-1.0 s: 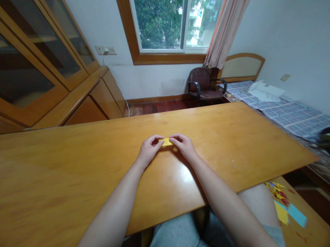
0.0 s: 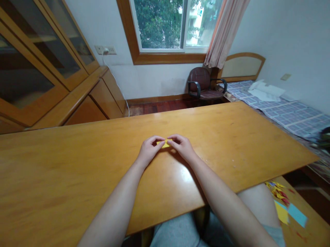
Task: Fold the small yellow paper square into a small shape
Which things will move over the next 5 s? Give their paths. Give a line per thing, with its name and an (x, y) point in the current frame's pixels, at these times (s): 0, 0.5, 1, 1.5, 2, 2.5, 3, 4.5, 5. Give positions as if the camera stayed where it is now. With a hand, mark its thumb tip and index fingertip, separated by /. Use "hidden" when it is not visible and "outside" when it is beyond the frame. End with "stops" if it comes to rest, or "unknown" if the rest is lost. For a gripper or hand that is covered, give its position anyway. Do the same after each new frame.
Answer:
right hand: (169, 142)/(167, 140) (166, 147)/(166, 137) (166, 147)/(166, 137) (168, 143)/(169, 136) (170, 140)/(172, 133) (167, 146)/(167, 136) (168, 143)/(167, 141) (169, 141)/(168, 137) (169, 141)/(169, 138)

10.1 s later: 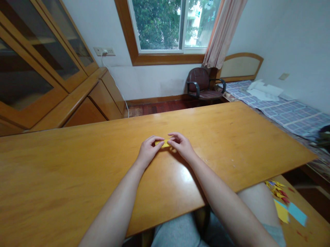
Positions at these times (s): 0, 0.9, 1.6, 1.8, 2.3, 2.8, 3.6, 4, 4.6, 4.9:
small yellow paper square: (165, 144) (165, 143) (165, 141) (165, 142) (165, 141) (165, 139) (166, 140) (165, 140) (169, 136) (168, 139)
left hand: (163, 142)/(164, 141) (162, 141)/(162, 141) (164, 143)/(162, 135) (165, 144)/(163, 136) (163, 143)/(162, 137) (162, 142)/(161, 136) (163, 143)/(162, 136) (165, 145)/(163, 136) (155, 138)/(153, 132) (162, 144)/(164, 139)
right hand: (169, 142)/(168, 136) (168, 142)/(167, 140) (170, 140)/(169, 138) (170, 141)/(169, 137) (167, 145)/(167, 135) (168, 144)/(169, 135) (167, 144)/(169, 133) (168, 144)/(170, 134) (172, 139)/(176, 132) (169, 142)/(172, 132)

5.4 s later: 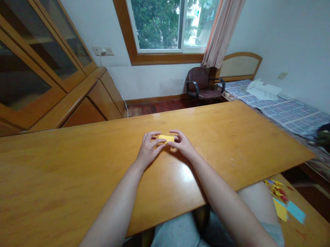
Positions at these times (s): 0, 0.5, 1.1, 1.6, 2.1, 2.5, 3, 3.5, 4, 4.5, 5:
small yellow paper square: (167, 139) (165, 142) (164, 145) (166, 143) (164, 140) (165, 144) (165, 146) (168, 142) stops
left hand: (163, 145)/(165, 142) (162, 142)/(163, 142) (163, 144)/(164, 146) (160, 142)/(161, 145) (157, 140)/(158, 143) (162, 143)/(162, 144) (162, 144)/(162, 147) (157, 139)/(157, 140) (164, 144)/(163, 148) (161, 142)/(161, 146) (160, 141)/(160, 146)
right hand: (168, 143)/(170, 133) (168, 142)/(167, 139) (167, 144)/(166, 144) (172, 140)/(171, 141) (176, 136)/(175, 137) (168, 142)/(169, 144) (168, 143)/(170, 147) (172, 139)/(173, 142) (170, 141)/(171, 144) (172, 138)/(173, 142) (174, 137)/(174, 142)

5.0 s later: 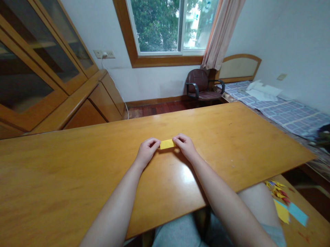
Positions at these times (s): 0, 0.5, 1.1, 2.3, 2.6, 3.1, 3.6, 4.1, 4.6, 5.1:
left hand: (160, 142)/(160, 147) (166, 148)/(165, 139) (166, 149)/(166, 140) (165, 146)/(163, 139) (164, 145)/(164, 139) (161, 141)/(164, 143) (161, 142)/(163, 142) (163, 143)/(164, 143) (162, 142)/(162, 140) (159, 139)/(159, 134)
right hand: (174, 139)/(174, 143) (174, 138)/(174, 143) (173, 139)/(173, 144) (169, 144)/(168, 142) (169, 144)/(168, 143) (170, 142)/(170, 146) (169, 146)/(171, 150) (171, 142)/(172, 139) (175, 143)/(167, 143) (171, 140)/(171, 144)

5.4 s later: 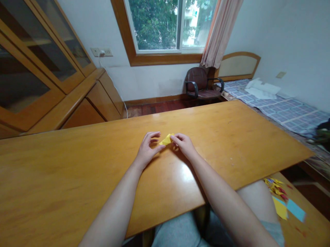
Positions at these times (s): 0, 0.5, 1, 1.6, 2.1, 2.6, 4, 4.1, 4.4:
left hand: (164, 145)/(160, 134) (162, 145)/(160, 134) (161, 142)/(160, 138) (161, 141)/(160, 138) (159, 141)/(159, 139) (160, 140)/(159, 140) (162, 144)/(163, 144) stops
right hand: (171, 136)/(172, 142) (170, 137)/(170, 142) (167, 143)/(167, 133) (166, 146)/(165, 135) (166, 144)/(166, 140) (169, 140)/(168, 138) (167, 144)/(165, 145) stops

